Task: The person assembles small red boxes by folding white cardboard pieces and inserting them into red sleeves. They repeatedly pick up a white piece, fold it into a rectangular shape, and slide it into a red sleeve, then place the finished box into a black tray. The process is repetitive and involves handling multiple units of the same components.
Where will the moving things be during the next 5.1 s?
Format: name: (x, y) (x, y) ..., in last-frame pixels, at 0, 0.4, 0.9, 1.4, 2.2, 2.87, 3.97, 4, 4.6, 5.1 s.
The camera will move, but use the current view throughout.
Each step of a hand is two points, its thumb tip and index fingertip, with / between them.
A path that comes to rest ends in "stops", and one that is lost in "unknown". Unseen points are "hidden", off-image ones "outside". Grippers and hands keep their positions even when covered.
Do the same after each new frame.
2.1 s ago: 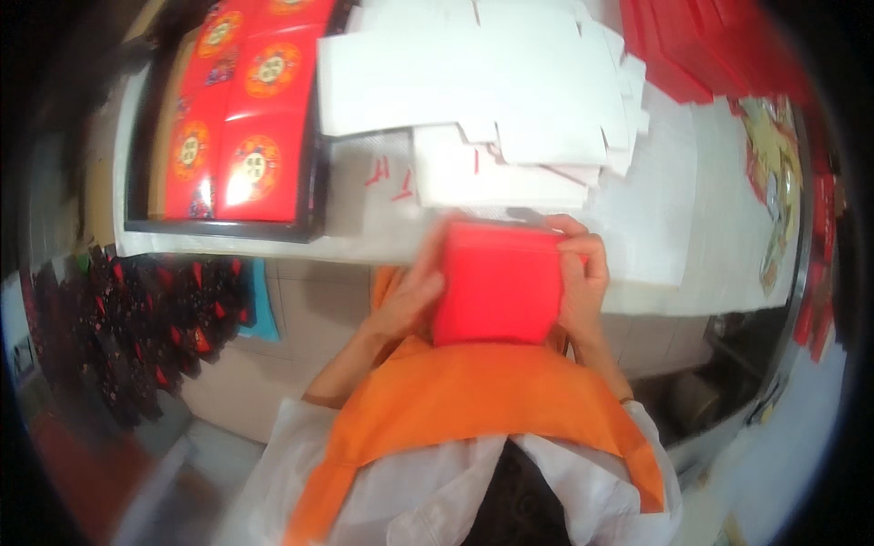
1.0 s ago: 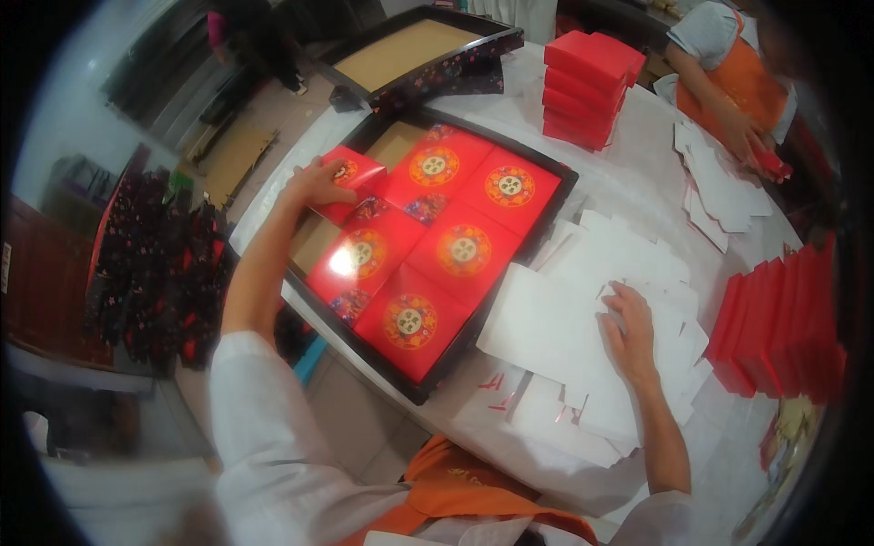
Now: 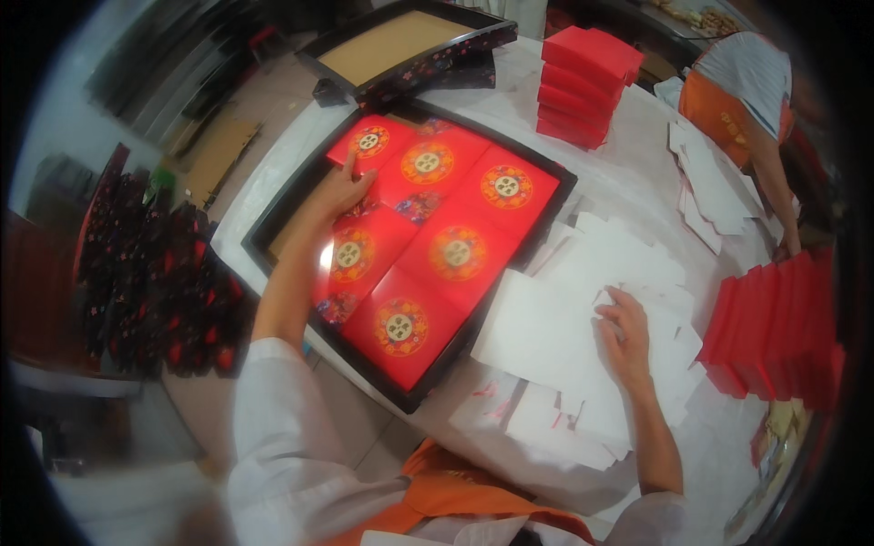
small red box with gold emblem: (369, 142) (385, 131) stops
red and white foldable cardboard box: (567, 341) (567, 341) (567, 341) (567, 341) (580, 343) (610, 312) (556, 452) (552, 456) (530, 465) (530, 465)
left hand: (371, 172)/(349, 154) (382, 185)/(370, 167) (433, 202)/(412, 176) (509, 329)/(501, 294) (507, 310)/(509, 291) (512, 333)/(519, 277) (536, 456)/(529, 436) (534, 458)/(526, 438) (530, 464)/(530, 452) (536, 468)/(533, 456)
right hand: (605, 326)/(605, 314) (603, 325)/(604, 314) (616, 322)/(622, 304) (634, 386)/(646, 361) (634, 386)/(647, 362) (699, 403)/(713, 382) (624, 464)/(605, 443) (625, 462)/(602, 441) (582, 468)/(568, 443) (578, 471)/(566, 446)

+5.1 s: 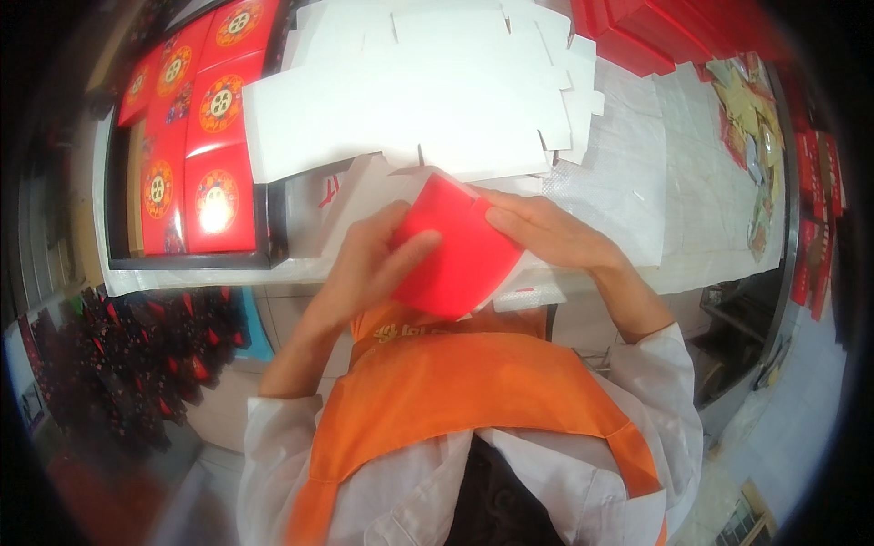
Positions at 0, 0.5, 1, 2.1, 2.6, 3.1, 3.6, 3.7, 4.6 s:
red and white foldable cardboard box: (452, 246) (450, 248) (449, 257) (472, 263) (454, 293) (452, 294) (449, 298) (447, 305) (437, 142)
left hand: (433, 239)/(427, 228) (431, 234)/(426, 228) (439, 242)/(437, 236) (422, 266)/(406, 203) (406, 263)/(387, 246) (407, 251)/(406, 247) (426, 276)/(405, 250) (424, 310)/(413, 253) (393, 111)/(383, 100)
right hand: (492, 215)/(465, 196) (495, 225)/(464, 190) (501, 239)/(472, 200) (536, 220)/(528, 184) (518, 228)/(514, 224) (502, 236)/(493, 238) (486, 243)/(479, 248) (478, 267)/(477, 268) (722, 136)/(738, 132)

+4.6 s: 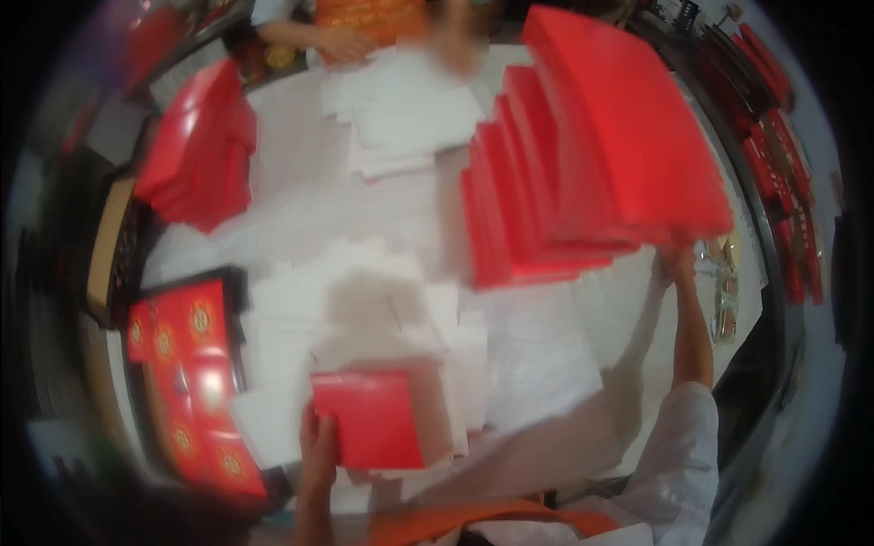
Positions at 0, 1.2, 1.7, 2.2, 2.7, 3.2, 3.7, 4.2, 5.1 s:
red and white foldable cardboard box: (371, 418) (415, 447) (464, 516) (459, 519) (456, 518) (459, 519) (458, 517) (462, 515) (142, 413)
left hand: (329, 414)/(324, 394) (373, 454)/(338, 414) (428, 521)/(412, 481) (404, 487)/(409, 488) (427, 490)/(410, 476) (435, 491)/(439, 483) (414, 485)/(427, 477) (416, 485)/(420, 464) (176, 443)/(127, 406)
right hand: (664, 239)/(681, 223) (497, 469)/(487, 431) (490, 482)/(476, 472) (507, 491)/(496, 475) (499, 478)/(504, 466) (508, 472)/(501, 469) (502, 472)/(483, 475) (505, 480)/(491, 479) (397, 361)/(386, 347)

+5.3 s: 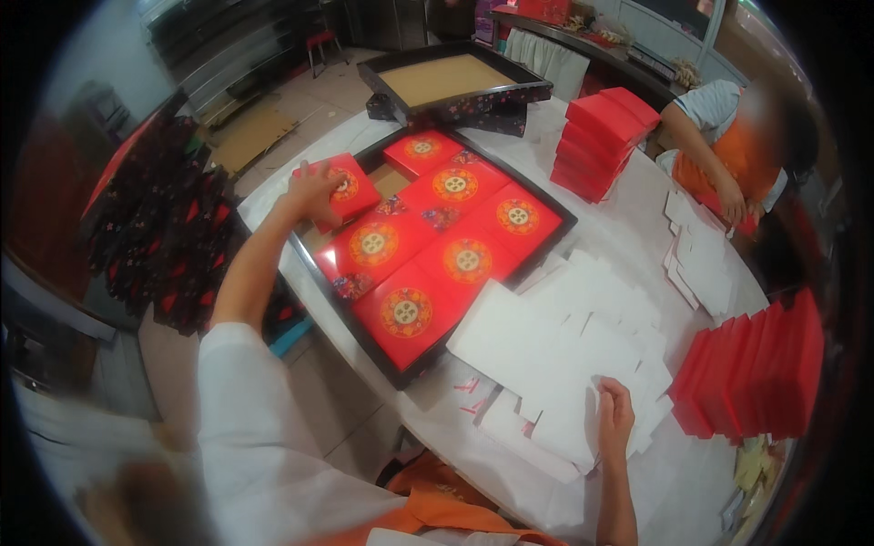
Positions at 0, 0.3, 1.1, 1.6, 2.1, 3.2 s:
red and white foldable cardboard box: (339, 188) (362, 189) (382, 177) stops
red and white foldable cardboard box: (544, 366) (544, 366) (544, 366) (544, 366) (547, 371) (546, 471)
left hand: (337, 223)/(347, 173) (361, 218)/(362, 182) (426, 243)/(411, 214) (480, 323)/(476, 293) (519, 307)/(517, 303) (530, 464)/(542, 442)
right hand: (606, 396)/(604, 386) (605, 399)/(602, 391) (603, 411)/(604, 394) (600, 420)/(608, 400) (596, 421)/(608, 402) (602, 506)/(608, 486)

